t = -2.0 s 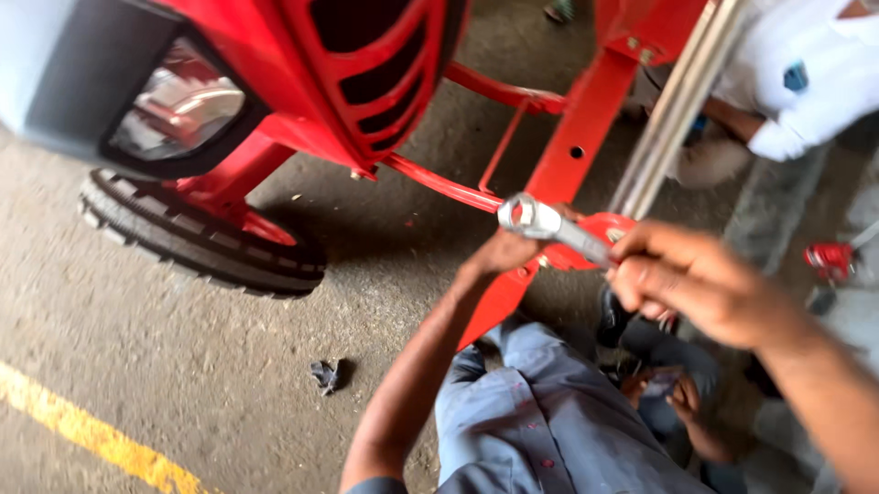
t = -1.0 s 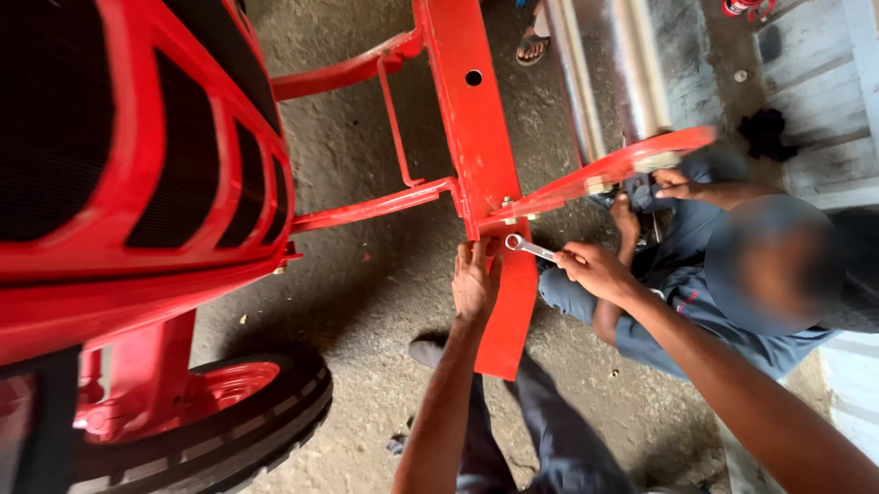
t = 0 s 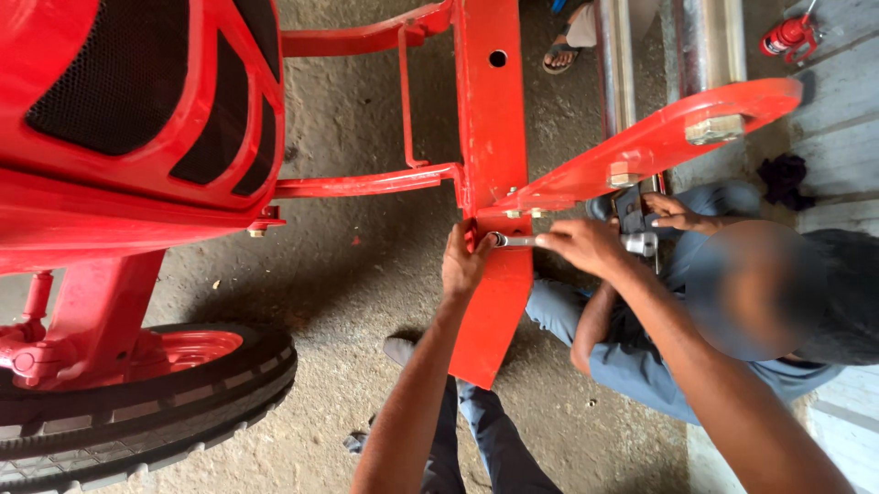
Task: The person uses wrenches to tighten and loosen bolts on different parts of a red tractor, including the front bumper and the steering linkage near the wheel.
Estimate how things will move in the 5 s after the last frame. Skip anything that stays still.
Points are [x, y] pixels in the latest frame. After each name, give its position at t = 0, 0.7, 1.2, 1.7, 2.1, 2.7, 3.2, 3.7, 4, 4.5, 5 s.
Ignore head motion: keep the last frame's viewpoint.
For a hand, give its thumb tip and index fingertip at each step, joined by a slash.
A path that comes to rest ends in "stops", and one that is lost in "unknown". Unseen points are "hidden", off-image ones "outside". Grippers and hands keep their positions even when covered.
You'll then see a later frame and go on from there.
silver double-ended ring wrench: [571, 242] [499, 315] [569, 270] [554, 286] [572, 229] [571, 242] [547, 272] [568, 225] [527, 278] [572, 215] [540, 268]
left hand: [493, 237]/[473, 221] [497, 238]/[480, 228] [497, 244]/[474, 229] [495, 247]/[476, 230] [484, 271]/[471, 257] [487, 268]/[473, 255] [479, 259]/[470, 250] stops
right hand: [543, 242]/[554, 242] [505, 295]/[497, 299] [545, 262]/[544, 265] [546, 280]/[538, 281] [555, 227]/[550, 228] [553, 242]/[546, 238] [532, 265]/[527, 272] [531, 229]/[545, 231] [519, 261]/[516, 274] [531, 216]/[551, 219] [528, 255]/[532, 265]

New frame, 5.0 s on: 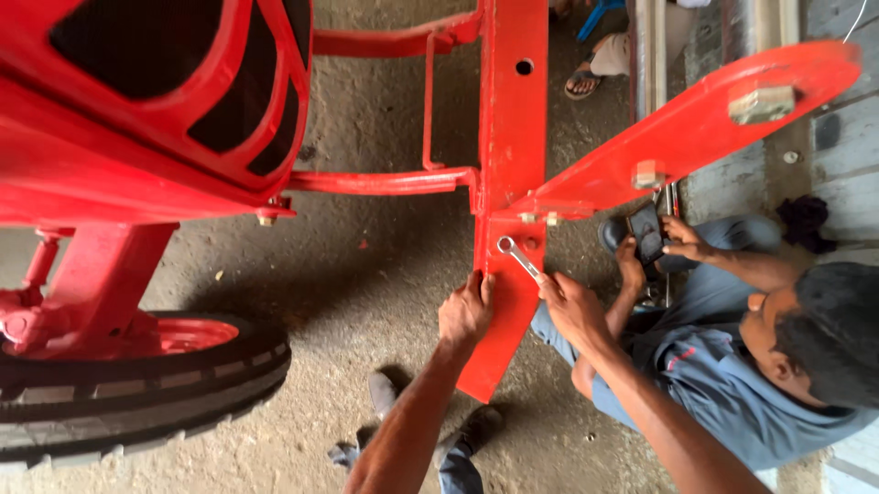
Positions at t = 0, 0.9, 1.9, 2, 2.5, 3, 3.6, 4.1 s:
silver double-ended ring wrench: [555, 292] [585, 235] [587, 247] [584, 261] [579, 272] [519, 318] [533, 316] [533, 320]
left hand: [489, 277]/[480, 273] [489, 277]/[480, 274] [490, 277]/[479, 277] [490, 277]/[479, 278] [489, 277]/[478, 279] [484, 281]/[474, 284] [488, 282]/[479, 283] [475, 288]/[478, 287]
right hand: [544, 278]/[546, 288] [543, 241]/[561, 235] [551, 245]/[581, 244] [550, 255]/[588, 267] [578, 278]/[583, 279] [523, 338]/[516, 356] [543, 326]/[538, 353] [538, 331]/[535, 357]

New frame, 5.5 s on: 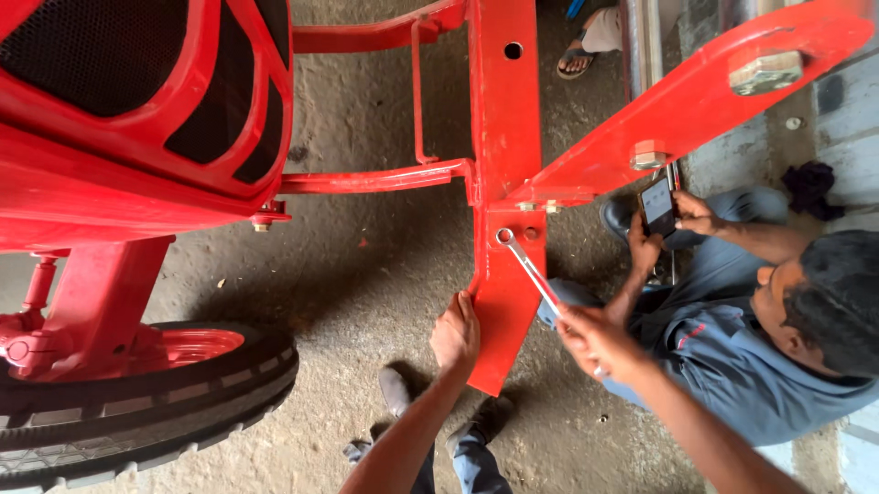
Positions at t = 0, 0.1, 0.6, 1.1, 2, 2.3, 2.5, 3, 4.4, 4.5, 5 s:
silver double-ended ring wrench: [551, 298] [533, 305] [504, 302] [500, 298] [591, 238] [593, 242] [583, 240] [584, 246] [616, 237] [614, 221] [610, 247]
left hand: [464, 292]/[468, 299] [463, 291]/[469, 299] [454, 290]/[468, 289] [465, 285]/[471, 282] [472, 278]/[474, 285] [473, 279]/[474, 287] [471, 278]/[471, 285] [472, 275]/[472, 281] [468, 283]/[469, 290] stops
right hand: [562, 307]/[564, 333] [540, 317]/[540, 341] [506, 316]/[492, 335] [507, 272]/[494, 277] [544, 229]/[567, 238] [568, 251]/[591, 245] [576, 249]/[603, 241] [571, 257]/[600, 225] [559, 232]/[573, 235] [554, 228]/[570, 229] [559, 232]/[574, 237]

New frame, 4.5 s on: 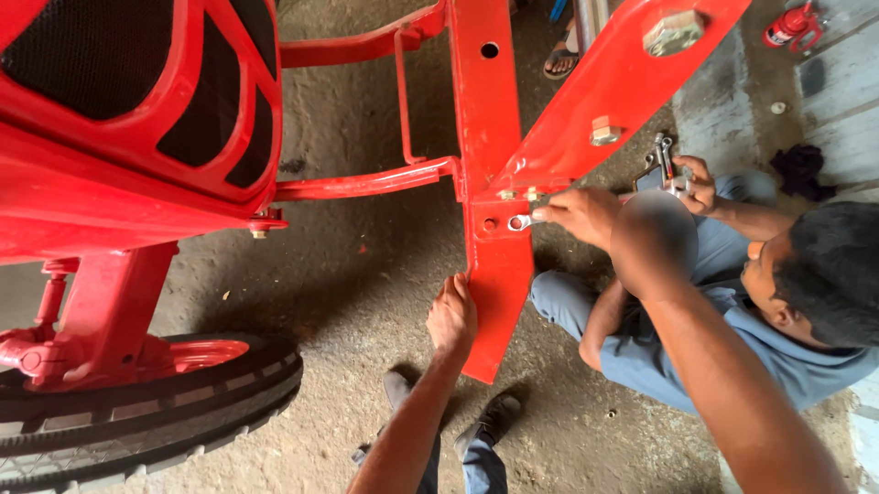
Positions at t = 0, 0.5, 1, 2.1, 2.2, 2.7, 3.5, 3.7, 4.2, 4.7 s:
silver double-ended ring wrench: [597, 206] [596, 232] [538, 335] [610, 243] [590, 266] [609, 223] [564, 274] [580, 262] [607, 207] [605, 220]
left hand: [459, 276]/[461, 283] [458, 276]/[460, 282] [462, 271]/[464, 280] [527, 207]/[470, 180] [530, 203]/[471, 175] [527, 206]/[470, 179] [525, 203]/[469, 177] [524, 201]/[469, 175] [522, 202]/[467, 175] [501, 195]/[468, 175]
right hand: [539, 216]/[555, 217] [545, 221]/[560, 225] [543, 298]/[530, 321] [568, 228]/[583, 241] [568, 249]/[564, 260] [580, 211]/[602, 225] [550, 257]/[555, 273] [563, 244]/[567, 256] [576, 206]/[598, 209] [619, 232]/[652, 231]

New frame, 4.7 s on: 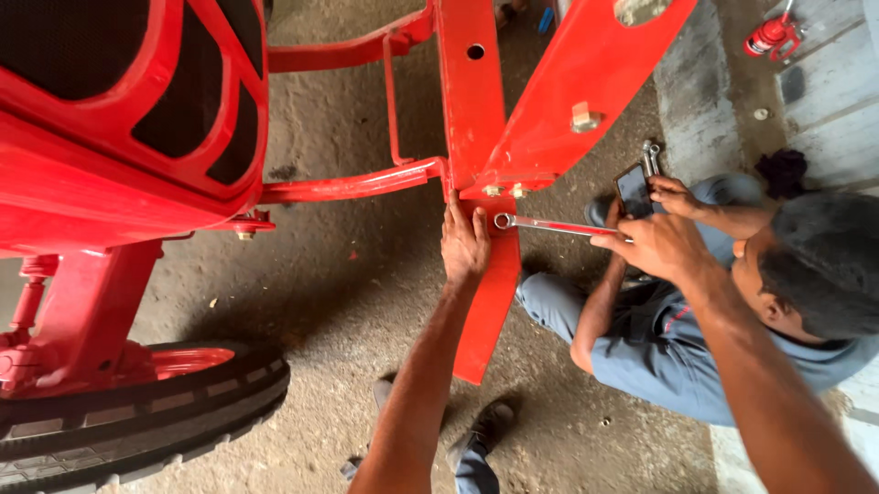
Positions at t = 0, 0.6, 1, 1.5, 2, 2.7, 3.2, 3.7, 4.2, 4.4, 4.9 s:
silver double-ended ring wrench: [584, 231] [558, 280] [588, 217] [583, 229] [582, 247] [574, 239] [584, 201] [580, 189] [583, 189] [588, 199] [583, 211]
left hand: [481, 206]/[451, 187] [504, 216]/[449, 191] [501, 219]/[448, 192] [481, 209]/[448, 191] [482, 212]/[448, 192] [499, 217]/[442, 194] [502, 221]/[448, 193] [487, 226]/[454, 219] [489, 233]/[451, 223] [491, 237]/[452, 226] [489, 242]/[450, 232]
right hand: [597, 243]/[630, 241] [569, 302]/[589, 319] [599, 232]/[620, 216] [590, 243]/[619, 232] [585, 257]/[618, 233] [663, 241]/[624, 241] [660, 162]/[631, 169] [679, 148]/[660, 174] [677, 151]/[662, 179] [680, 163]/[664, 189] [684, 197]/[668, 217]

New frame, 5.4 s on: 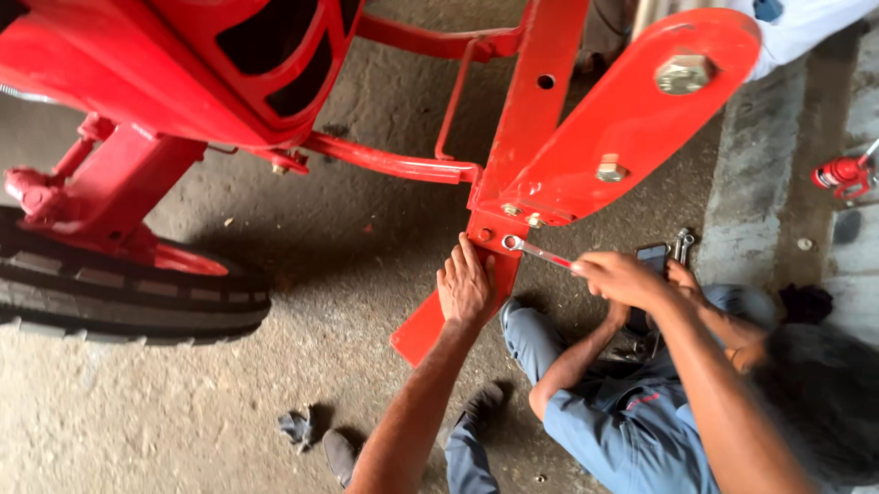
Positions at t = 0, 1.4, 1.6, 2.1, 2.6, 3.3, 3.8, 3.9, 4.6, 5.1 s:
silver double-ended ring wrench: [582, 270] [488, 318] [481, 319] [472, 321] [470, 314] [535, 305] [524, 304] [525, 305] [515, 310] [506, 319]
left hand: [491, 260]/[459, 235] [482, 263]/[482, 285] [487, 270]/[493, 294] [493, 296]/[480, 298] [504, 301]/[487, 295] [511, 263]/[522, 278] [514, 301]/[542, 317] [516, 300]/[544, 318] [511, 300]/[527, 328] [485, 301]/[528, 321]
right hand: [585, 271]/[596, 285] [486, 314]/[477, 320] [484, 310]/[471, 315] [467, 333]/[457, 350] [464, 332]/[451, 338] [553, 321]/[546, 338] [543, 327]/[535, 337] [545, 328]/[534, 330] [532, 337]/[520, 335] [520, 334]/[514, 343]

